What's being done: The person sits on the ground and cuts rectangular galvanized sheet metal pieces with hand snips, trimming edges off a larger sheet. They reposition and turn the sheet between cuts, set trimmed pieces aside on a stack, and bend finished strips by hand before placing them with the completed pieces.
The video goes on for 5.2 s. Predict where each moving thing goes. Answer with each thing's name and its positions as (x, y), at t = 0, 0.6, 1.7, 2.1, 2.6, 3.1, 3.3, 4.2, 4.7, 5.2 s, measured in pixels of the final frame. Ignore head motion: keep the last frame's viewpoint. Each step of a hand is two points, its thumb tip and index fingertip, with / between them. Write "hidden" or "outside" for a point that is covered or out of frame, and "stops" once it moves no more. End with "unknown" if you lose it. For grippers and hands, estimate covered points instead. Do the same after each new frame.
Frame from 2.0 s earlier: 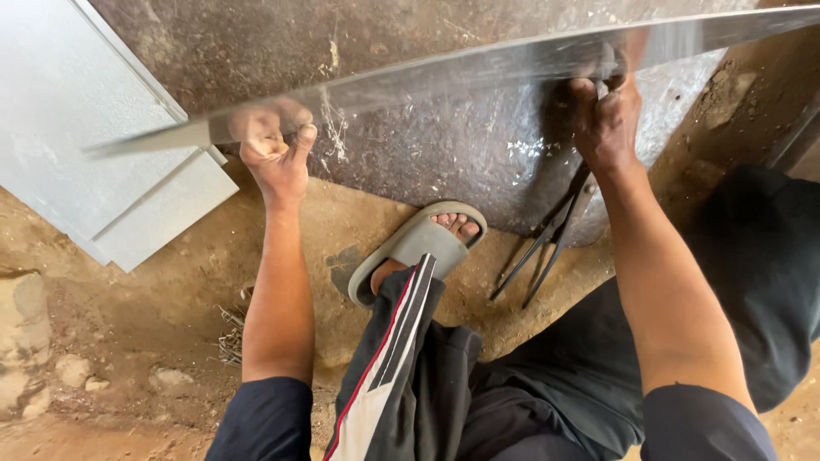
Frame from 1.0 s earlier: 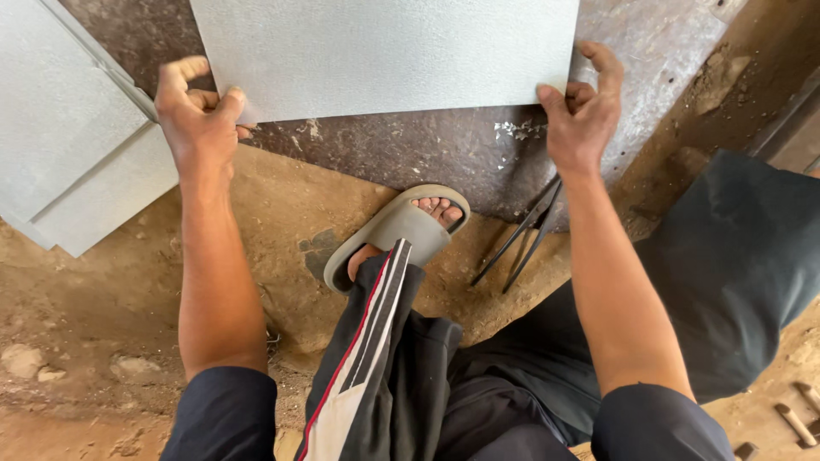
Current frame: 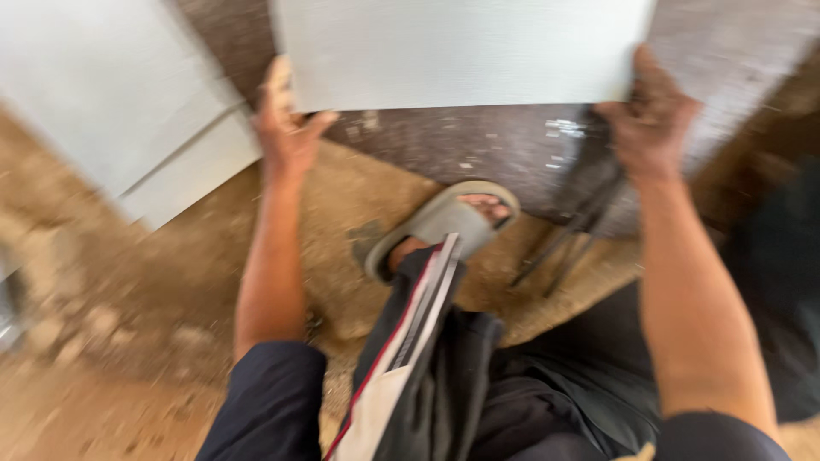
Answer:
galvanized metal sheet: (461, 44) (443, 28) (414, 40) (427, 39) (421, 43) (423, 48) (426, 30) stops
long-handled metal snips: (587, 211) (587, 211) (612, 204) (644, 204) (592, 215) (578, 211) (583, 213) (587, 184) stops
left hand: (342, 99)/(280, 39) (327, 116)/(265, 43) (470, 80)/(502, 76) (473, 75)/(497, 77) (457, 83)/(483, 87) (460, 83)/(485, 88) (466, 79)/(488, 85) (469, 87)/(491, 84) stops
right hand: (594, 86)/(640, 32) (598, 95)/(635, 41) (548, 247)/(582, 255) (595, 251)/(585, 253) (586, 269)/(569, 266) (584, 257)/(564, 259) (590, 257)/(574, 259) (603, 220)/(582, 224) (587, 225)/(607, 256) (586, 219)/(592, 219)

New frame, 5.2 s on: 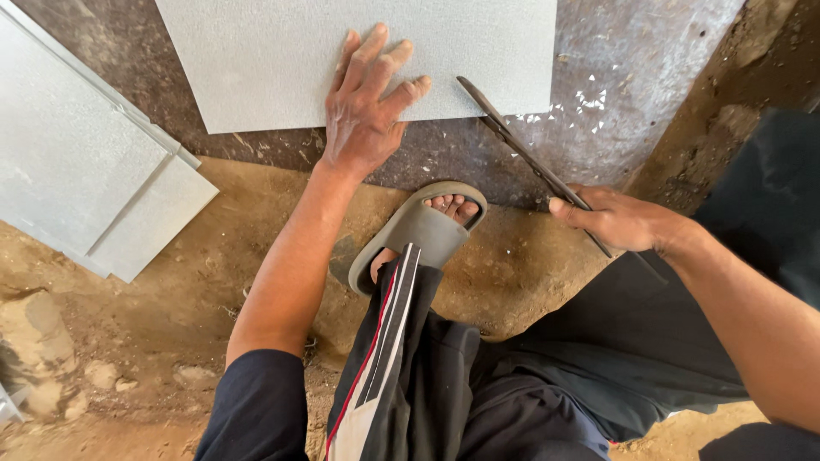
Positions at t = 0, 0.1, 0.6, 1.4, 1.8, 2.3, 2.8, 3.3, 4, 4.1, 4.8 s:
galvanized metal sheet: (359, 44) (358, 47) (398, 32) (413, 24) (416, 24) (417, 22) (419, 25) (418, 21) (461, 35) (481, 18) (485, 15)
long-handled metal snips: (545, 173) (542, 173) (571, 194) (579, 168) (575, 166) (577, 164) (594, 222) (543, 215) stops
left hand: (408, 97)/(428, 88) (406, 95)/(426, 88) (498, 83)/(510, 71) (522, 92)/(531, 66) (522, 90)/(531, 66) (526, 90)/(533, 65) (518, 90)/(528, 69) (525, 91)/(530, 71) (332, 173)/(331, 162) (343, 150)/(342, 141) (390, 126)/(333, 93)
right hand: (551, 205)/(561, 199) (550, 205)/(561, 198) (539, 229)/(514, 220) (546, 182)/(525, 184) (538, 177)/(525, 206) (546, 169)/(533, 198) (551, 230)/(524, 231) (553, 89)/(537, 87) (558, 64)/(584, 69) (578, 33)/(615, 32) (547, 71)/(554, 57)

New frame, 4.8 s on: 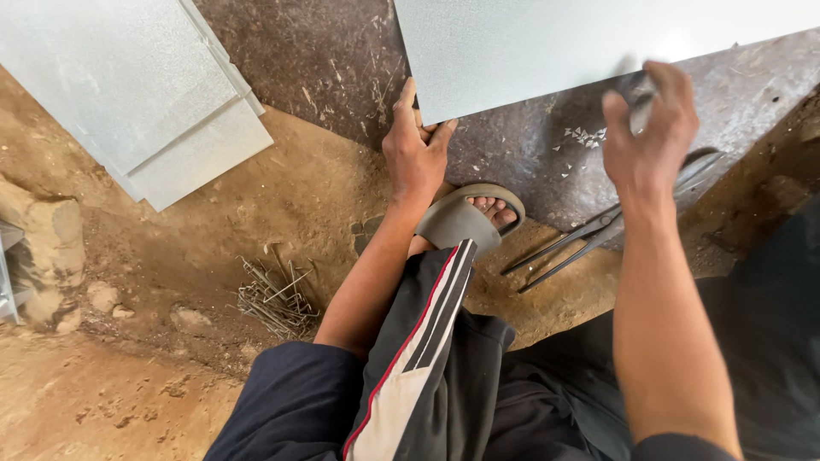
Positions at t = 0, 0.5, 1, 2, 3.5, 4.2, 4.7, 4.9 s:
galvanized metal sheet: (577, 36) (569, 36) (587, 32) (568, 43) (557, 52) (556, 59) (559, 58) (559, 50)
long-handled metal snips: (605, 220) (620, 221) (645, 238) (548, 175) (561, 222) (564, 217) (569, 218) (560, 218)
left hand: (454, 120)/(411, 76) (454, 118)/(412, 78) (439, 109)/(426, 91) (448, 102)/(442, 93) (552, 146)/(550, 118) (554, 147)/(547, 123) stops
right hand: (619, 102)/(629, 91) (550, 242)/(577, 267) (606, 264)/(604, 262) (557, 206)/(560, 214) (532, 256)/(519, 244) (537, 250)/(532, 234) (542, 245)/(531, 243) (533, 241)/(532, 245)

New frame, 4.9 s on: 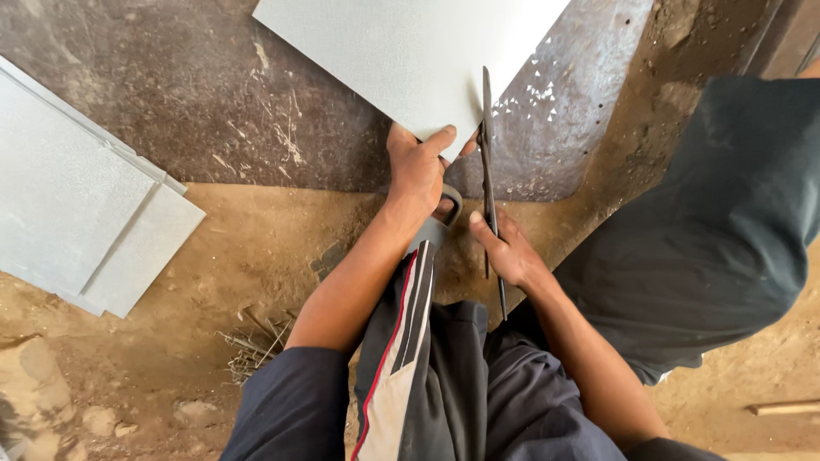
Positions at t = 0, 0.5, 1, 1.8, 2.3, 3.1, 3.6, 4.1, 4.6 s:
galvanized metal sheet: (423, 41) (411, 51) (470, 24) (273, 38) (351, 121) (385, 54) outside (359, 31) (354, 78)
long-handled metal snips: (488, 186) (552, 192) (529, 179) stops
left hand: (453, 127)/(438, 105) (429, 120)/(417, 102) (456, 164)/(467, 176) (170, 111)/(24, 110) (250, 155)/(219, 171) (259, 130)/(221, 113) (255, 134)/(215, 116) (245, 117)/(185, 109) (267, 164)/(216, 132)
right hand: (475, 215)/(481, 219) (530, 225)/(513, 220) (541, 60)/(538, 66) (556, 60)/(525, 45) (596, 54)/(553, 51) (520, 55)/(527, 56) (518, 45)/(530, 51) (500, 57)/(517, 40) (494, 94)/(519, 31)

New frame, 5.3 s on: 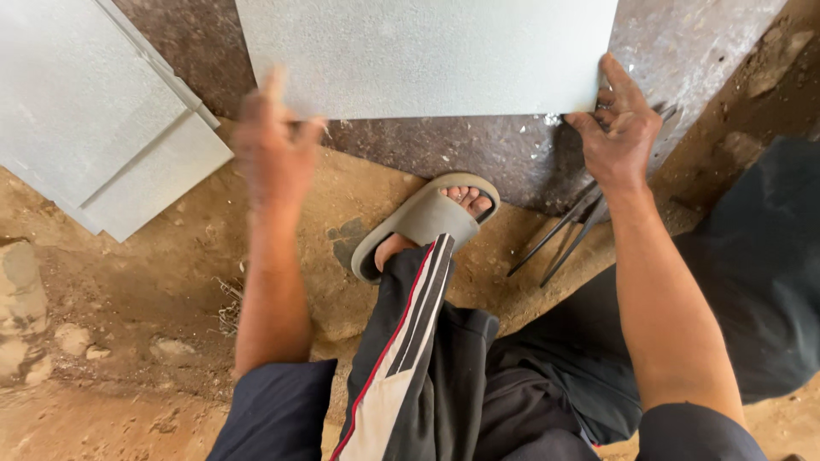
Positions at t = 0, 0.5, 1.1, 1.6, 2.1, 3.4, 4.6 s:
galvanized metal sheet: (425, 49) outside outside outside outside (407, 41) (409, 34)
long-handled metal snips: (583, 207) (583, 207) (586, 199) (590, 190) (594, 181) (560, 178) (565, 185)
left hand: (326, 126)/(287, 75) (477, 69)/(490, 48) (463, 72)/(483, 56) (462, 69)/(484, 54) (442, 58)/(482, 41) (439, 77)/(469, 74) (445, 80)/(471, 78)
right hand: (567, 107)/(609, 50) (600, 105)/(610, 84) (544, 199)/(569, 191) (544, 201)/(558, 197) (567, 219)/(557, 218) (573, 213)/(551, 214) (560, 212)/(566, 207)

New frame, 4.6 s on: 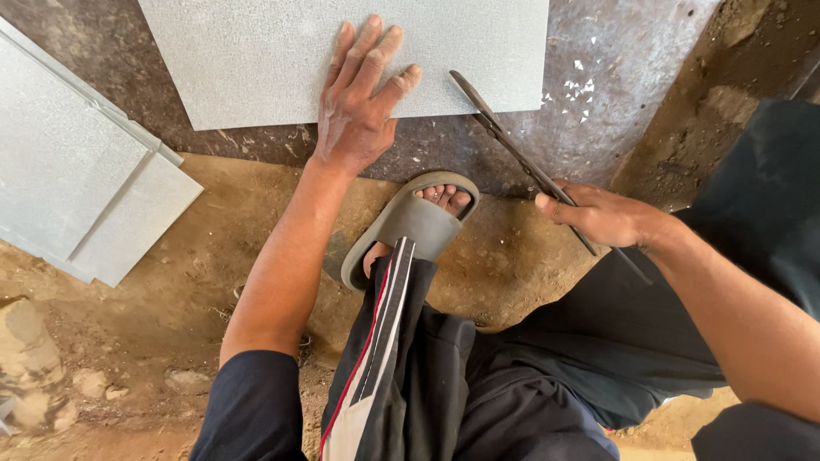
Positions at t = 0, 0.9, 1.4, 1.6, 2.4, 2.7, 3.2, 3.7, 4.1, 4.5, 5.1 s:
galvanized metal sheet: (346, 41) (403, 14) (404, 23) (405, 24) (403, 21) (403, 19) (403, 8) (423, 20) outside outside outside
long-handled metal snips: (536, 173) (558, 165) (565, 152) (568, 151) (569, 150) (580, 204) (528, 213) stops
left hand: (394, 82)/(420, 76) (519, 89)/(522, 53) (521, 87)/(524, 53) (520, 87)/(524, 54) (518, 87)/(522, 56) (519, 81)/(521, 54) (504, 92)/(505, 58) (299, 160)/(287, 148) (348, 105)/(343, 96) (371, 135)/(317, 100) (375, 125)/(317, 98)
right hand: (535, 201)/(546, 191) (536, 181)/(508, 183) (541, 171)/(519, 174) (542, 167)/(515, 182) (534, 163)/(529, 196) (548, 221)/(516, 215) (549, 76)/(525, 97) (535, 83)/(532, 102) (588, 10)/(587, 31) (523, 40)/(530, 49) (517, 207)/(550, 215)

